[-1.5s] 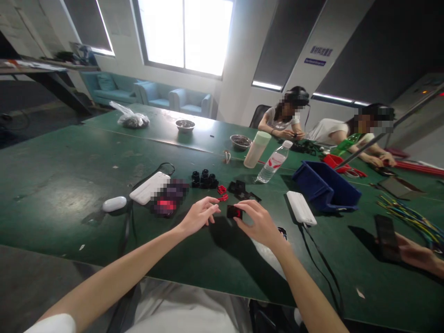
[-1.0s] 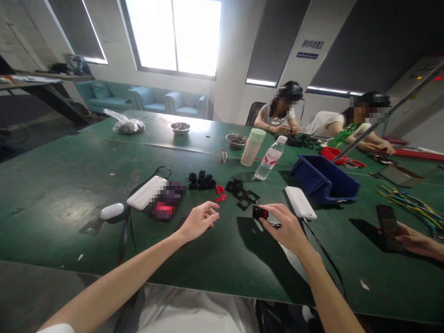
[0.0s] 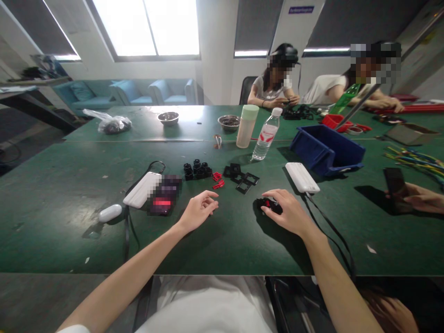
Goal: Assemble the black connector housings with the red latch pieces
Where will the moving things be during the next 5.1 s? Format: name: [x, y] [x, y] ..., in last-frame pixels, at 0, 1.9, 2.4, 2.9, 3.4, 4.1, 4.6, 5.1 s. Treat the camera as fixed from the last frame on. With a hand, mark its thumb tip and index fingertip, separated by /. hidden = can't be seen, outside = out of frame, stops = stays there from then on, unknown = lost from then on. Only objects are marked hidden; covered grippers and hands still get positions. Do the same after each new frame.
black rectangular housing plate: hidden hidden hidden hidden hidden [233, 168] [232, 175] [234, 193]
round black connector piece: hidden hidden hidden hidden hidden [188, 171] [201, 179] [210, 194]
left hand: [218, 202]/[218, 199] [222, 207]/[223, 204] [223, 205]/[225, 203] [221, 204]/[222, 200] [192, 183]/[190, 170] [193, 179]/[194, 174] [201, 184]/[203, 176] [211, 197]/[216, 190]

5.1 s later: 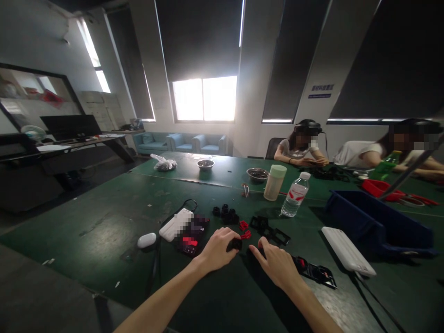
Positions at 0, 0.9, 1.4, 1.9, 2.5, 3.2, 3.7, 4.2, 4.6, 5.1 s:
black rectangular housing plate: [260, 250] [257, 257] [257, 259] [257, 254] [253, 231] [252, 242] stops
round black connector piece: [235, 244] [237, 247] [241, 231] [236, 215] [245, 230] [250, 241] stops
left hand: [236, 249]/[241, 241] [239, 253]/[243, 245] [245, 237]/[245, 227] [239, 219]/[239, 209] [248, 237]/[246, 226] [247, 252]/[252, 236] [255, 252]/[253, 238] [255, 252]/[253, 238] [254, 252]/[252, 239] [246, 237]/[250, 230]
right hand: [253, 245]/[259, 250] [261, 262]/[255, 251] [262, 264]/[258, 255] [262, 260]/[258, 249] [258, 241]/[255, 224] [259, 252]/[256, 233] stops

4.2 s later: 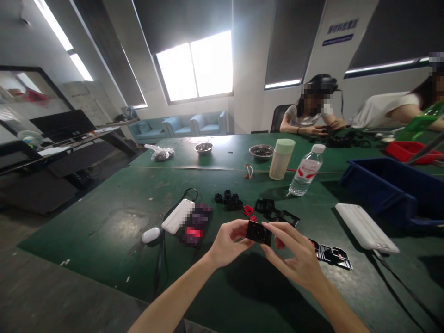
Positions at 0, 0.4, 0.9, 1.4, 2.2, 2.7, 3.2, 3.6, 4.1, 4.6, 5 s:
left hand: [260, 243]/[258, 226] [258, 243]/[257, 227] [249, 228]/[253, 218] [249, 224]/[251, 219] [252, 227]/[254, 222] [251, 227]/[253, 220] [249, 223]/[250, 220] [247, 228]/[250, 217] [250, 232]/[251, 222] stops
right hand: [267, 244]/[262, 224] [265, 242]/[259, 223] [265, 241]/[259, 222] [265, 226]/[256, 220] [265, 228]/[257, 224] [264, 228]/[255, 223] [260, 239]/[255, 231] [261, 235]/[262, 225] [263, 235]/[262, 229] stops

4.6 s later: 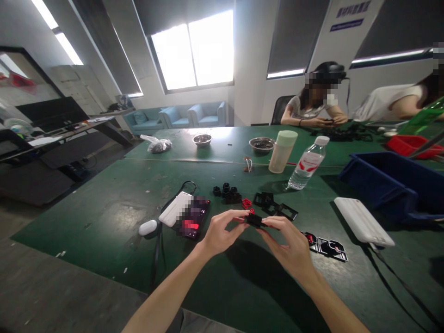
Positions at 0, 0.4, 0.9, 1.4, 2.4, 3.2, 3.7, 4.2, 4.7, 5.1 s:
black rectangular housing plate: [255, 221] [255, 221] [255, 222] [255, 221] [255, 222] [254, 223] [252, 230] [234, 206] stops
round black connector piece: [255, 220] [255, 220] [254, 221] [255, 221] [255, 221] [254, 222] [253, 225] [235, 204] stops
left hand: [247, 224]/[250, 213] [247, 225]/[249, 214] [246, 225]/[249, 218] [247, 225]/[249, 220] [247, 226]/[249, 222] [246, 228]/[248, 226] [255, 241]/[247, 228] [239, 213]/[232, 198] stops
right hand: [262, 230]/[261, 225] [263, 229]/[261, 223] [263, 230]/[261, 227] [263, 229]/[262, 227] [263, 230]/[261, 227] [264, 231]/[260, 229] [264, 233]/[258, 235] [260, 221]/[255, 214] [252, 223]/[248, 221] [252, 223]/[251, 225]

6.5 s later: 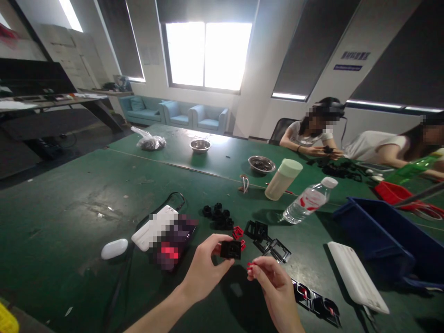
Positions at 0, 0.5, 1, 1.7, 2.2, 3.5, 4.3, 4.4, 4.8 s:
black rectangular housing plate: [231, 250] [236, 255] [238, 265] [237, 263] [239, 264] [237, 269] [238, 274] stops
round black connector piece: [231, 250] [237, 255] [238, 264] [237, 263] [239, 264] [237, 269] [238, 274] stops
red latch piece: [251, 267] [247, 267] [246, 272] [242, 267] [242, 269] hidden hidden hidden hidden
left hand: [230, 259]/[234, 241] [229, 264]/[242, 249] [230, 267]/[245, 254] [239, 276]/[242, 253] [242, 276]/[242, 251] [240, 275]/[239, 252] [240, 274]/[237, 254] [241, 275]/[238, 255] [242, 264]/[239, 258]
right hand: [254, 266]/[253, 264] [251, 278]/[246, 272] [249, 277]/[239, 271] [244, 277]/[235, 266] [246, 276]/[239, 268] [239, 276]/[238, 265] [235, 278]/[237, 269] [236, 278]/[237, 268] [238, 277]/[239, 266]

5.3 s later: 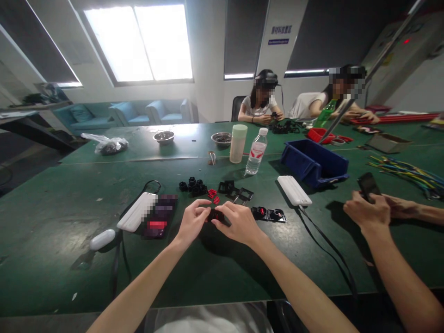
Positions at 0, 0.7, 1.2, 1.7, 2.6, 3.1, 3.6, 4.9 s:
black rectangular housing plate: [216, 215] [250, 191] [268, 198] [271, 202] hidden hidden [271, 202] [271, 202]
round black connector piece: [216, 215] [250, 191] [268, 198] [271, 202] hidden hidden [271, 202] [271, 202]
black rectangular housing frame: [245, 194] [245, 194] [245, 194] [245, 194] [245, 191] [247, 190] [217, 204] [215, 205]
left hand: [213, 208]/[212, 204] [212, 212]/[212, 204] [215, 220]/[215, 211] [215, 219]/[216, 210] [216, 217]/[216, 205] [217, 217]/[215, 204] [216, 210]/[213, 197] [216, 212]/[215, 198]
right hand: [214, 221]/[216, 213] [251, 193]/[252, 189] [266, 197]/[269, 197] [269, 202]/[271, 201] [245, 193]/[246, 192] [246, 186]/[247, 188] [215, 203]/[217, 203] [217, 205]/[216, 196]

